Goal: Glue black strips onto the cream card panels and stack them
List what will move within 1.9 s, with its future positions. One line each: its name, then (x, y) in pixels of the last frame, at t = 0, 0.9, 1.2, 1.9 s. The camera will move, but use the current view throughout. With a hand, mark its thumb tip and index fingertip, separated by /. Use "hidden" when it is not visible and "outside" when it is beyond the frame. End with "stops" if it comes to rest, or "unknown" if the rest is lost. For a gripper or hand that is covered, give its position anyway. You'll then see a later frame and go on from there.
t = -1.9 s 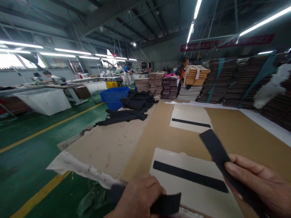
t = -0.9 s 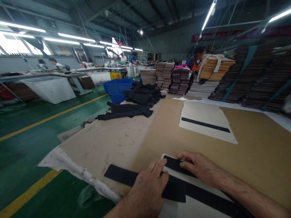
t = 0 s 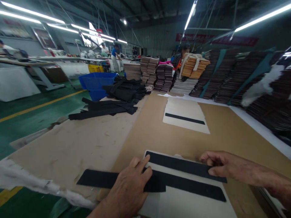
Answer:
black fabric strip: (183, 165) (178, 163) stops
left hand: (139, 189)/(152, 172) (139, 185)/(150, 168) (137, 185)/(149, 168) (144, 180)/(159, 158)
right hand: (207, 173)/(202, 168) (213, 169)/(214, 170) (213, 169)/(212, 168) (217, 177)/(196, 165)

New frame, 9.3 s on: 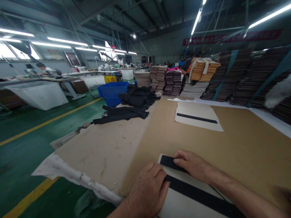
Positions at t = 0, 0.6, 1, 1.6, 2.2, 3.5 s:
left hand: (167, 183)/(168, 181) (169, 184)/(168, 166) (169, 184)/(168, 166) (166, 179)/(168, 165) (167, 180)/(168, 164) (179, 188)/(176, 163)

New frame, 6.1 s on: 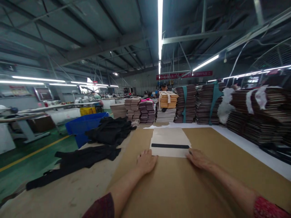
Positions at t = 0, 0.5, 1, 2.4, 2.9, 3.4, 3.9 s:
cream card panel with black stripe: (170, 143) outside hidden hidden hidden hidden hidden
left hand: (157, 157)/(153, 153) outside (104, 187)/(111, 180) (96, 170)/(107, 165) (66, 190)/(77, 184) unknown

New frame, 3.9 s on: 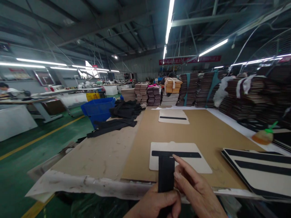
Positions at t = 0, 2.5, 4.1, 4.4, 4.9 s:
bunch of black fabric strips: (166, 188) (139, 168) (138, 170) (134, 169) (133, 168)
black fabric strip: hidden (203, 159) (176, 154) stops
left hand: (177, 190)/(176, 216) (142, 174)/(154, 162) stops
right hand: (178, 172)/(173, 156) (190, 153)/(190, 157) (189, 154)/(189, 152) (197, 156)/(201, 156) (198, 153)/(200, 152)

